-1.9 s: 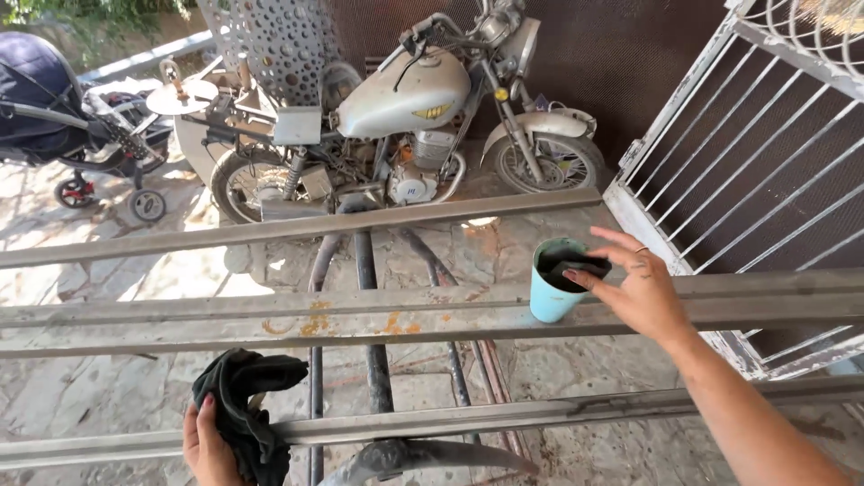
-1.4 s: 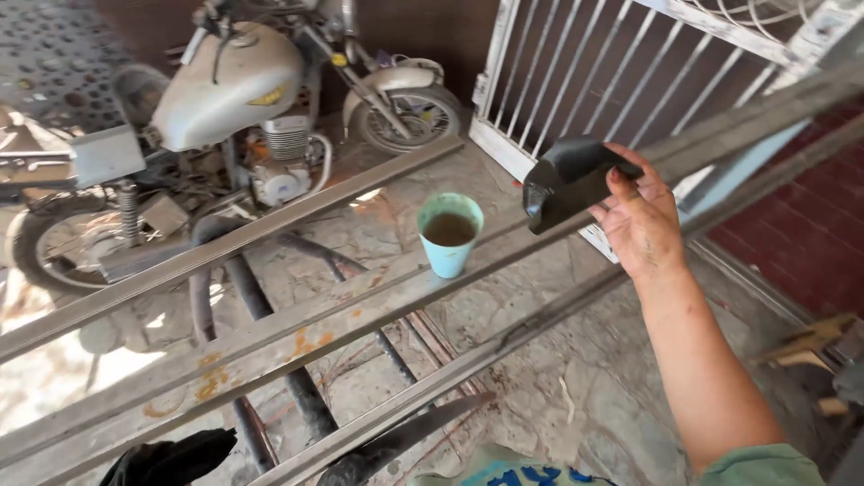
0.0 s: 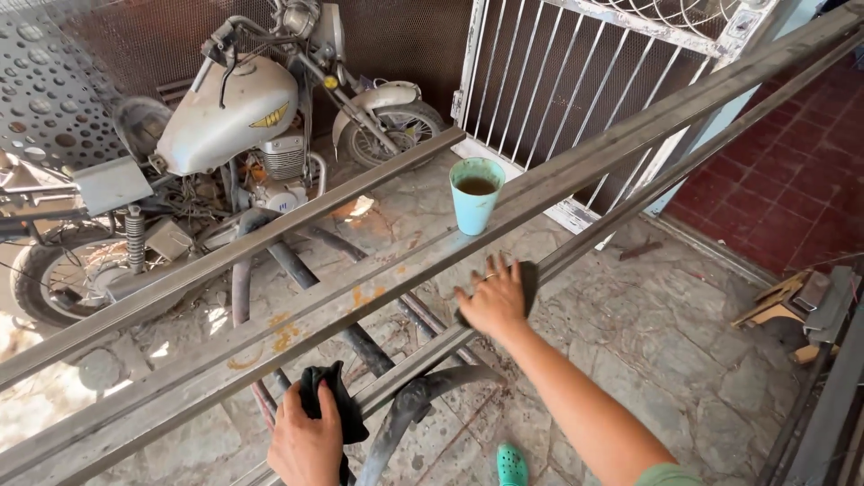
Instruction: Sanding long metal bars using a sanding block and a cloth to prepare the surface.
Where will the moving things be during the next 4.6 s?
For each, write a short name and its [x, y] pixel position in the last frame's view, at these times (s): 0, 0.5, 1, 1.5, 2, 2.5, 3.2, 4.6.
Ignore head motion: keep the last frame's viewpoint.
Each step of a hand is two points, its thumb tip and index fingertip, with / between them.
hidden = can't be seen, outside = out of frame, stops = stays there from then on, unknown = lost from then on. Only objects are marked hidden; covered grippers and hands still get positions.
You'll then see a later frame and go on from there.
dark sandpaper sheet: [510, 289] [510, 296] [550, 264] [573, 252] [569, 257] [601, 235] [581, 241] [586, 270]
dark green cloth: [331, 400] [379, 365] [433, 327] [454, 334] [454, 328] [453, 326] [458, 320] [463, 322]
right hand: [448, 290]/[467, 272] [441, 297]/[457, 287] [501, 271]/[506, 267] [528, 254]/[523, 251] [530, 268]/[519, 251] [558, 245]/[560, 217] [527, 274]/[546, 226] [547, 327]/[562, 253]

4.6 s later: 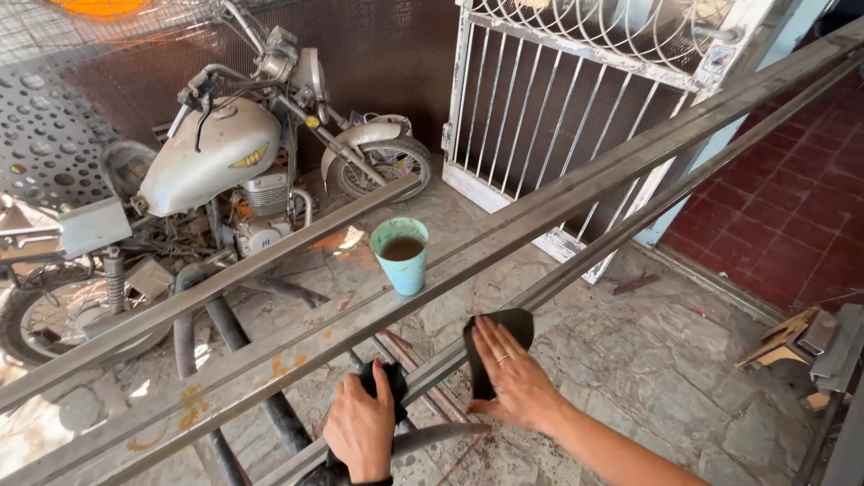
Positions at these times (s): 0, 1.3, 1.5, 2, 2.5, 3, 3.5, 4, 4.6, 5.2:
dark sandpaper sheet: [499, 344] [534, 288] [531, 316] [541, 289] [525, 315] [543, 287] [544, 290] [546, 299] [532, 308] [554, 277]
dark green cloth: [382, 393] [379, 392] [380, 392] [381, 394] [386, 385] [409, 380] [411, 379] [407, 399] [415, 393] [418, 388]
left hand: [377, 367]/[366, 400] [359, 371]/[361, 403] [359, 369]/[362, 404] [360, 368]/[365, 404] [392, 375]/[361, 364] [410, 390]/[381, 415] [354, 383]/[345, 400] [452, 396]/[405, 361] [460, 375]/[411, 385] [429, 354]/[412, 382]
right hand: [459, 405]/[471, 326] [495, 361]/[502, 284] [501, 387]/[501, 300] [506, 363]/[507, 288] [500, 375]/[490, 301] [504, 327]/[508, 275] [503, 329]/[511, 280] [512, 365]/[516, 292] [508, 368]/[506, 295] [519, 344]/[521, 274]

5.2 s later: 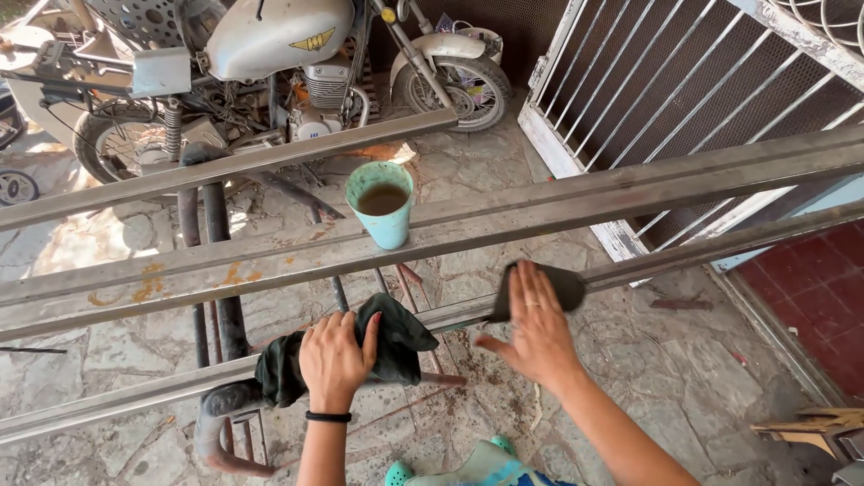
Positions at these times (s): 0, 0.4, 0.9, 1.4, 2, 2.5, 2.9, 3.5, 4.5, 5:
dark sandpaper sheet: [540, 290] [581, 280] [555, 294] [569, 311] [567, 289] [542, 295] [600, 271] [519, 317] [591, 275] [515, 314]
dark green cloth: [355, 347] [357, 347] [366, 351] [401, 342] [366, 349] [364, 344] [364, 343] [378, 340] [381, 333] [386, 334]
left hand: [378, 318]/[354, 338] [376, 316]/[354, 340] [408, 311]/[387, 327] [444, 302]/[423, 326] [390, 314]/[373, 336] [387, 313]/[370, 332] [387, 315]/[369, 335] [389, 315]/[371, 334] [392, 310]/[372, 329] [396, 313]/[374, 331]
right hand: [469, 348]/[505, 272] [508, 332]/[546, 260] [501, 362]/[526, 276] [526, 375]/[538, 287] [498, 367]/[533, 280] [470, 366]/[509, 284] [524, 298]/[576, 247] [453, 362]/[503, 280] [537, 313]/[583, 250] [474, 336]/[499, 293]

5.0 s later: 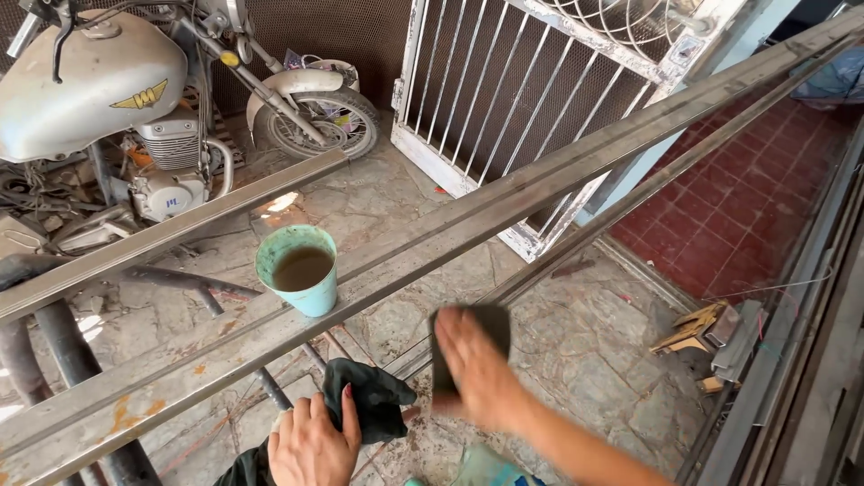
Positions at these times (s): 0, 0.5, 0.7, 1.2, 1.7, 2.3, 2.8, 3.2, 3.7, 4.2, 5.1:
dark sandpaper sheet: [473, 347] [467, 361] [546, 270] [565, 256] [548, 277] [564, 295] [576, 254] [615, 231] [620, 223] [604, 232] [652, 218]
dark green cloth: [340, 416] [338, 421] [342, 416] [337, 416] [373, 397] [388, 386] [390, 384] [389, 384] [390, 378] [391, 374] [382, 382]
left hand: [345, 388]/[325, 418] [345, 392]/[324, 422] [382, 412]/[322, 417] [378, 421]/[324, 419] [439, 380]/[394, 367] [438, 367]/[411, 359] [439, 368]/[409, 358] [440, 366]/[408, 358] [431, 369]/[402, 364] [428, 368]/[397, 364] [422, 375]/[392, 363]
right hand: [441, 385]/[450, 331] [429, 431]/[439, 330] [493, 314]/[529, 251] [512, 307]/[530, 245] [509, 336]/[518, 256] [551, 344]/[542, 272] [532, 313]/[542, 243] [567, 276]/[582, 217] [569, 260]/[589, 213] [555, 275]/[577, 211] [611, 263]/[626, 198]

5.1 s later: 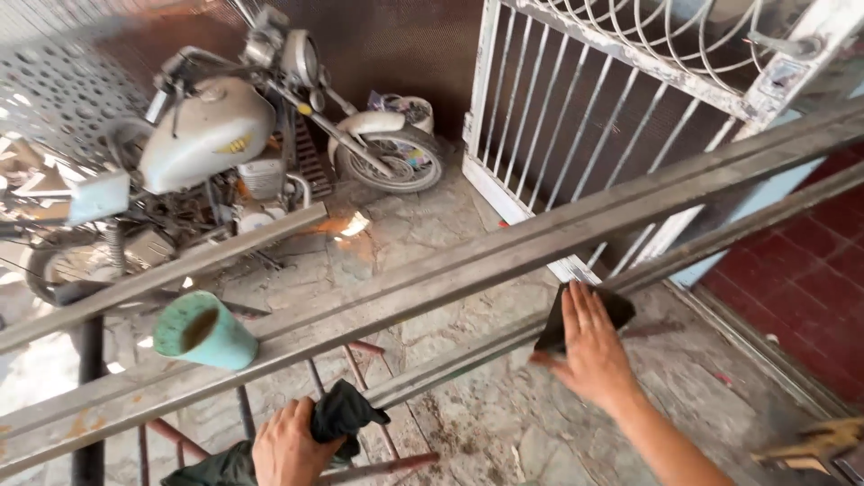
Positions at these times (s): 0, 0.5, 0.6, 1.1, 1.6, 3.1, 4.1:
dark sandpaper sheet: [585, 316] [591, 302] [586, 303] [571, 312] [530, 317] [467, 352] [479, 332]
dark green cloth: [294, 436] [290, 439] [291, 437] [312, 430] [304, 432] [341, 413] [354, 406]
left hand: [342, 437]/[311, 419] [342, 435]/[312, 418] [344, 435]/[313, 416] [348, 437]/[315, 422] [347, 439]/[316, 422] [352, 437]/[320, 422] [382, 450]/[325, 424]
right hand: [524, 363]/[556, 286] [531, 338]/[570, 272] [522, 329]/[566, 275] [518, 354]/[552, 291] [475, 344]/[511, 299] [408, 396]/[437, 326] [449, 290]/[507, 303]

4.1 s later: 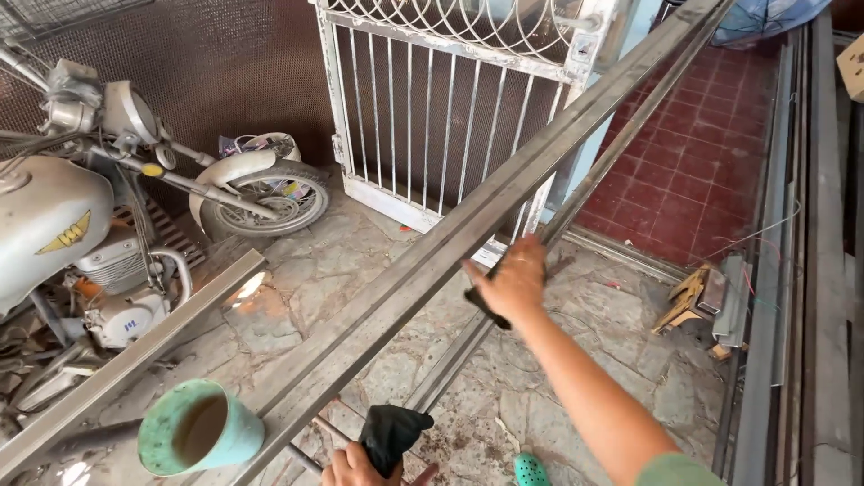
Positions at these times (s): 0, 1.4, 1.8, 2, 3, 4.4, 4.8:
dark sandpaper sheet: [497, 294] [495, 313] [517, 293] [531, 287] [545, 272] [533, 289] [506, 314]
dark green cloth: [385, 436] [387, 441] [398, 443] [404, 442] [406, 438] [406, 439] [398, 442]
left hand: [432, 461]/[365, 470] [408, 455]/[368, 455] [434, 388]/[403, 418] [432, 378]/[410, 418] [421, 378]/[406, 419] [421, 377]/[411, 415] [420, 375]/[408, 411]
right hand: [459, 268]/[506, 262] [462, 343]/[473, 282] [485, 351]/[487, 273] [506, 333]/[511, 266] [517, 308]/[518, 238] [510, 321]/[517, 252] [456, 328]/[491, 316]

